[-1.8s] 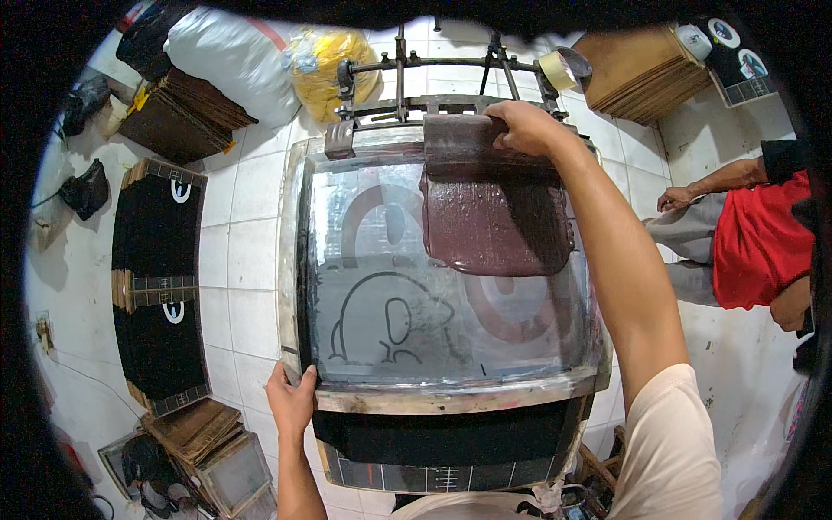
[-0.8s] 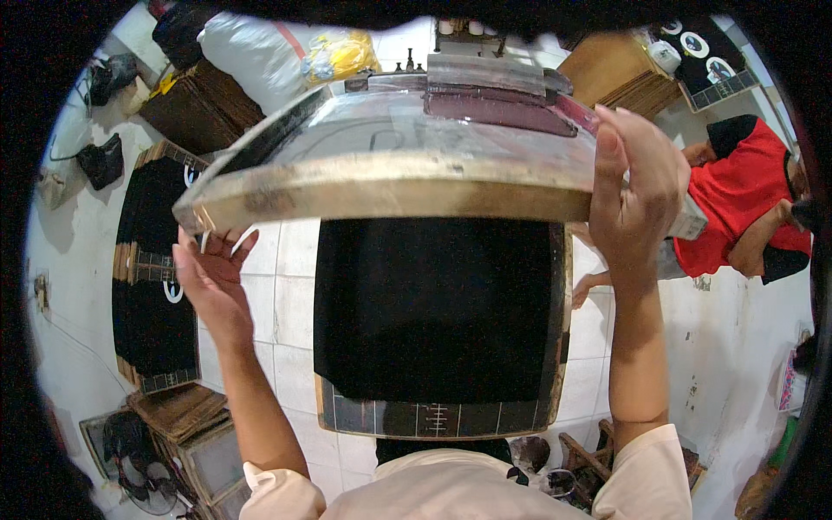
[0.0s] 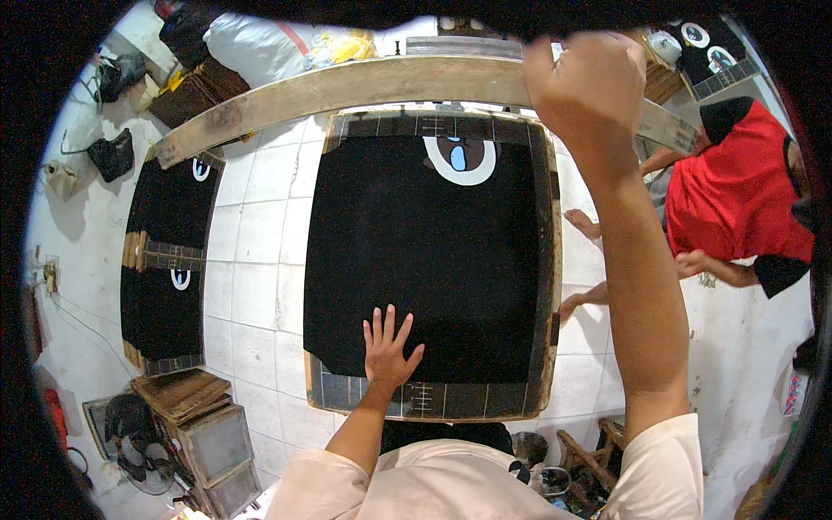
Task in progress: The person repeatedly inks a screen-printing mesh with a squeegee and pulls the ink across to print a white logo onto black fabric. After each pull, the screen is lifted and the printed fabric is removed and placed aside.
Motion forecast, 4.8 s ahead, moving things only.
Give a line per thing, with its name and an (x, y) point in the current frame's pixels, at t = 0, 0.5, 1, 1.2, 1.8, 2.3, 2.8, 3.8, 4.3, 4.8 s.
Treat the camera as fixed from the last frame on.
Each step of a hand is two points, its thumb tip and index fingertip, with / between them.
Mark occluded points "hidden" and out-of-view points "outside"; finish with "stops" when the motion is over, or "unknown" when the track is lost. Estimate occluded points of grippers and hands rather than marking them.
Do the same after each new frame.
wooden screen-printing frame: (422, 81) (408, 77) (371, 73) (374, 73) (422, 54) (436, 56) (455, 50) (449, 39) (434, 29) (441, 20)
left hand: (422, 345)/(411, 314) (421, 344)/(410, 313) (425, 343)/(414, 313) (427, 344)/(416, 314) (311, 347)/(303, 340) (320, 340)/(343, 352) (327, 339)/(346, 356) (320, 357)/(303, 354) (342, 373)/(331, 367) (326, 373)/(324, 378)
right hand: (530, 46)/(562, 62) (534, 20)/(560, 45) outside/(552, 14) (550, 3)/(557, 22) (597, 23)/(598, 35) (632, 43)/(622, 54) (638, 21)/(633, 35) outside/(615, 8) outside outside/(613, 14)

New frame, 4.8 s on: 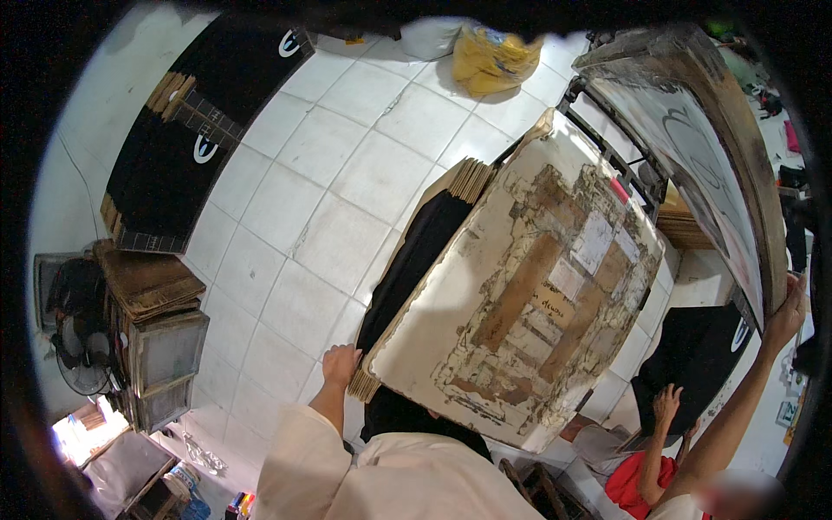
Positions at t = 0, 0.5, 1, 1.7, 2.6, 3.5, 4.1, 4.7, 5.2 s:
ink-stained squeegee: hidden hidden hidden hidden hidden (671, 213) (641, 233) (637, 244) (638, 240)
wooden screen-printing frame: (702, 149) (711, 160) (717, 207) (724, 237) (704, 168) (603, 255) (555, 247) (554, 248) (549, 249)
board with black fabric: (416, 260) (372, 242) (235, 281) (523, 311) (532, 297) (502, 376) stops
left hand: (360, 351)/(352, 354) (313, 275)/(305, 289) (54, 289)/(66, 292) (368, 322)/(352, 341) (403, 335)/(367, 324) (477, 252)/(474, 260) (440, 269)/(425, 296) (438, 270)/(418, 294) (431, 273)/(401, 293)
right hand: (798, 279)/(785, 273) (793, 269)/(797, 254) (785, 247)/(782, 240) (793, 265)/(777, 275) (789, 260)/(787, 262) (617, 333)/(624, 327) (628, 237)/(626, 223) (623, 255)/(622, 241) (625, 247)/(624, 234)

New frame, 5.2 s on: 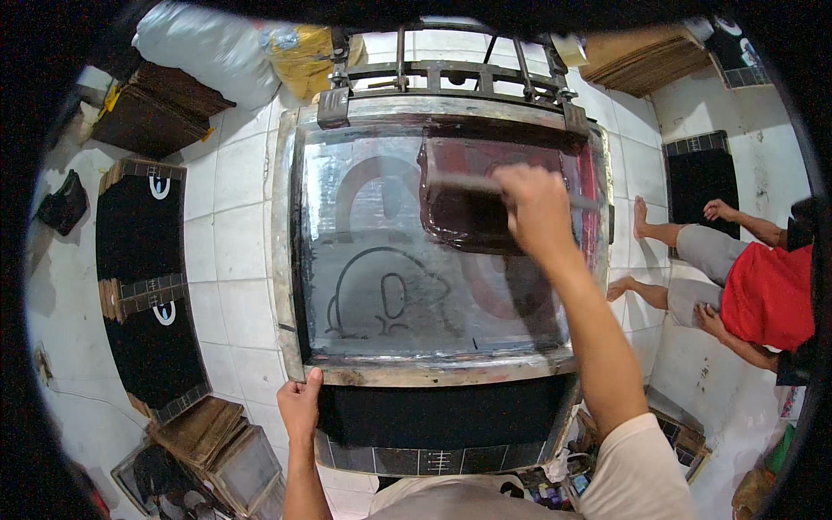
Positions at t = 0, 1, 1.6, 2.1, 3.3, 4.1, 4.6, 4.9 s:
ink-stained squeegee: (510, 194) (517, 205) (504, 145) (500, 132) hidden hidden hidden hidden
wooden screen-printing frame: (439, 242) (438, 245) (436, 247) (427, 262) hidden (508, 24) (481, 39) (474, 47)
board with black fabric: hidden hidden hidden hidden (326, 329) (164, 432) (219, 415) (389, 354)
left hand: (316, 368)/(307, 396) (302, 348)/(298, 360) (300, 351)/(296, 360) (280, 353)/(267, 331) (339, 410)/(342, 415) outside (158, 496)/(170, 498) (270, 437)/(281, 449)
right hand: (515, 195)/(501, 182) (519, 204)/(509, 187) (509, 157)/(499, 135) (504, 344)/(509, 304) unknown

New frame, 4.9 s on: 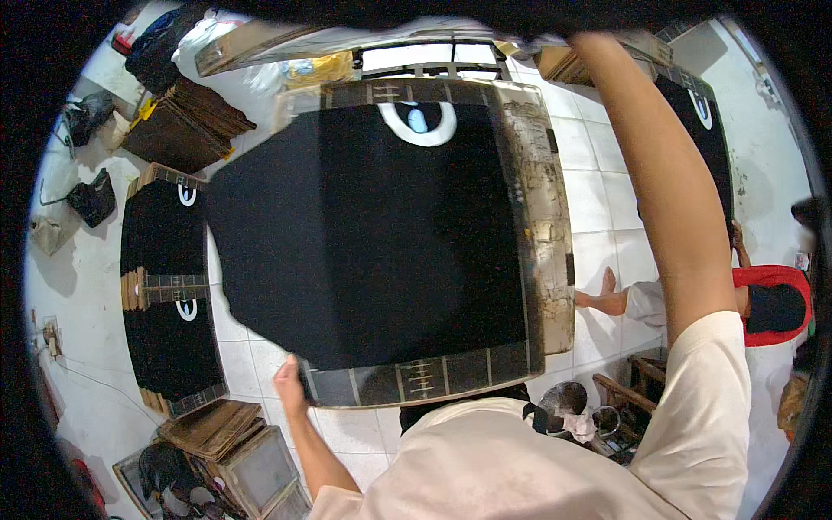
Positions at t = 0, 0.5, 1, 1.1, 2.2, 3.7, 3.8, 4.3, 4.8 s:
ink-stained squeegee: hidden hidden hidden hidden (464, 96) (460, 80) (464, 92) (469, 99) (460, 79)
wooden screen-printing frame: (435, 36) (426, 39) (428, 26) (429, 25) (436, 162) stops
board with black fabric: (403, 240) (444, 238) (444, 225) (445, 225) (452, 282) stops
left hand: (289, 356)/(298, 372) (357, 356)/(336, 357) (361, 345)/(337, 348) (361, 347)/(335, 350) (353, 268)/(345, 287) (376, 251)/(324, 224) (370, 250)/(320, 226) (333, 246)/(326, 246) (333, 241)/(327, 242)
right hand: outside outside outside outside (479, 113)/(468, 105) (475, 93)/(466, 87) (479, 110)/(470, 104) (481, 126)/(475, 117) (463, 89)/(450, 72)

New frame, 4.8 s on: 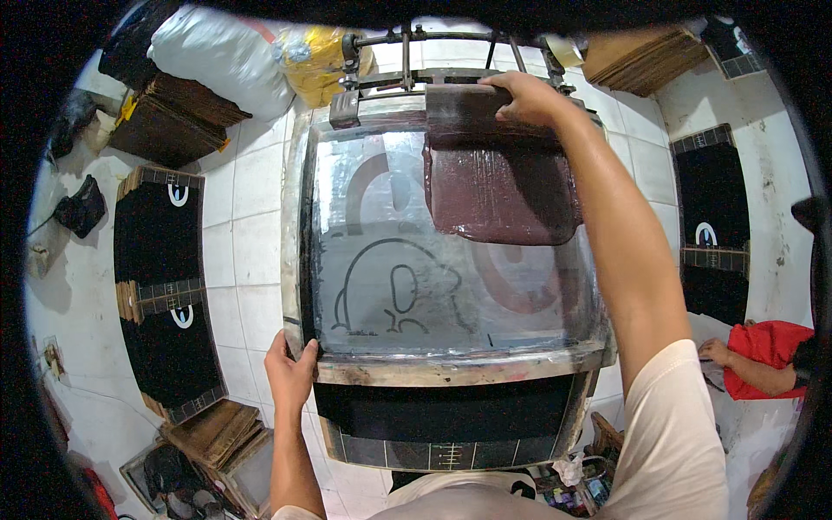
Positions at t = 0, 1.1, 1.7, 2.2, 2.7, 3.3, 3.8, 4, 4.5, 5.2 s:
ink-stained squeegee: (502, 113) hidden hidden hidden hidden hidden hidden hidden (526, 43) (510, 132)
wooden screen-printing frame: (447, 239) (593, 5) (631, 28) (540, 20) (465, 21) (449, 37) (458, 12) (446, 3) (449, 214) (448, 237)
board with black fabric: hidden hidden (332, 277) (214, 409) (253, 396) (455, 333) (454, 322) (454, 317) (447, 423) (447, 423)
left hand: (313, 344)/(306, 340) (368, 419)/(367, 419) (353, 415)/(357, 420) (177, 477)/(187, 489) (195, 501)/(205, 503) (345, 435)/(324, 431) (350, 431)/(328, 424) (351, 427)/(325, 423) (262, 424)/(257, 372) (339, 366)/(321, 372)

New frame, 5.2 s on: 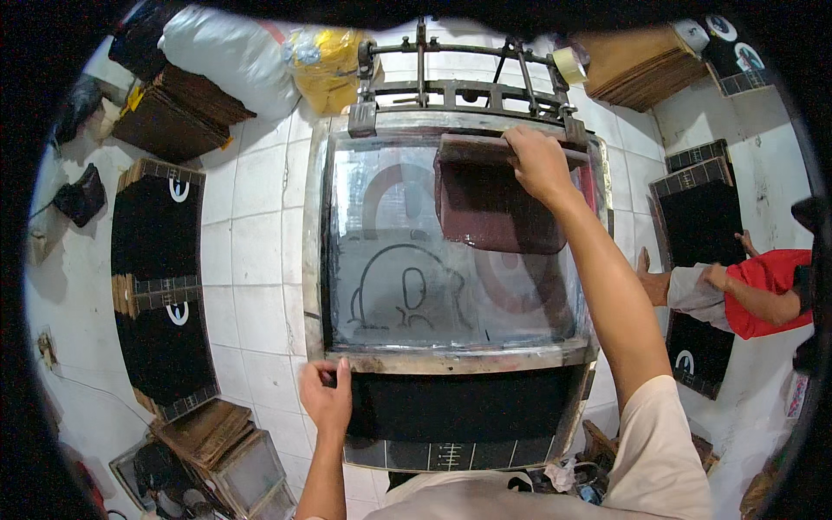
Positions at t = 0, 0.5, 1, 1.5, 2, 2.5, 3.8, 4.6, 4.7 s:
ink-stained squeegee: (514, 151) (517, 191) (517, 195) (522, 214) (518, 228) (518, 204) hidden hidden hidden
wooden screen-printing frame: (455, 244) (455, 240) (455, 240) (455, 240) (455, 240) (452, 244) hidden (574, 29) (573, 32)
board with black fabric: hidden hidden hidden hidden hidden hidden (374, 320) (282, 364) (241, 389)
left hand: (350, 361)/(332, 367) (372, 351)/(313, 312) (371, 352)/(312, 312) (370, 351)/(313, 311) (340, 341)/(296, 315) (322, 339)/(314, 340) (384, 424)/(386, 420) (237, 423)/(242, 425) (190, 459)/(191, 453)
right hand: (519, 155)/(510, 137) (519, 195)/(515, 184) (522, 190)/(507, 178) (526, 214)/(514, 199) (529, 237)/(515, 221) (523, 206)/(519, 190) unknown

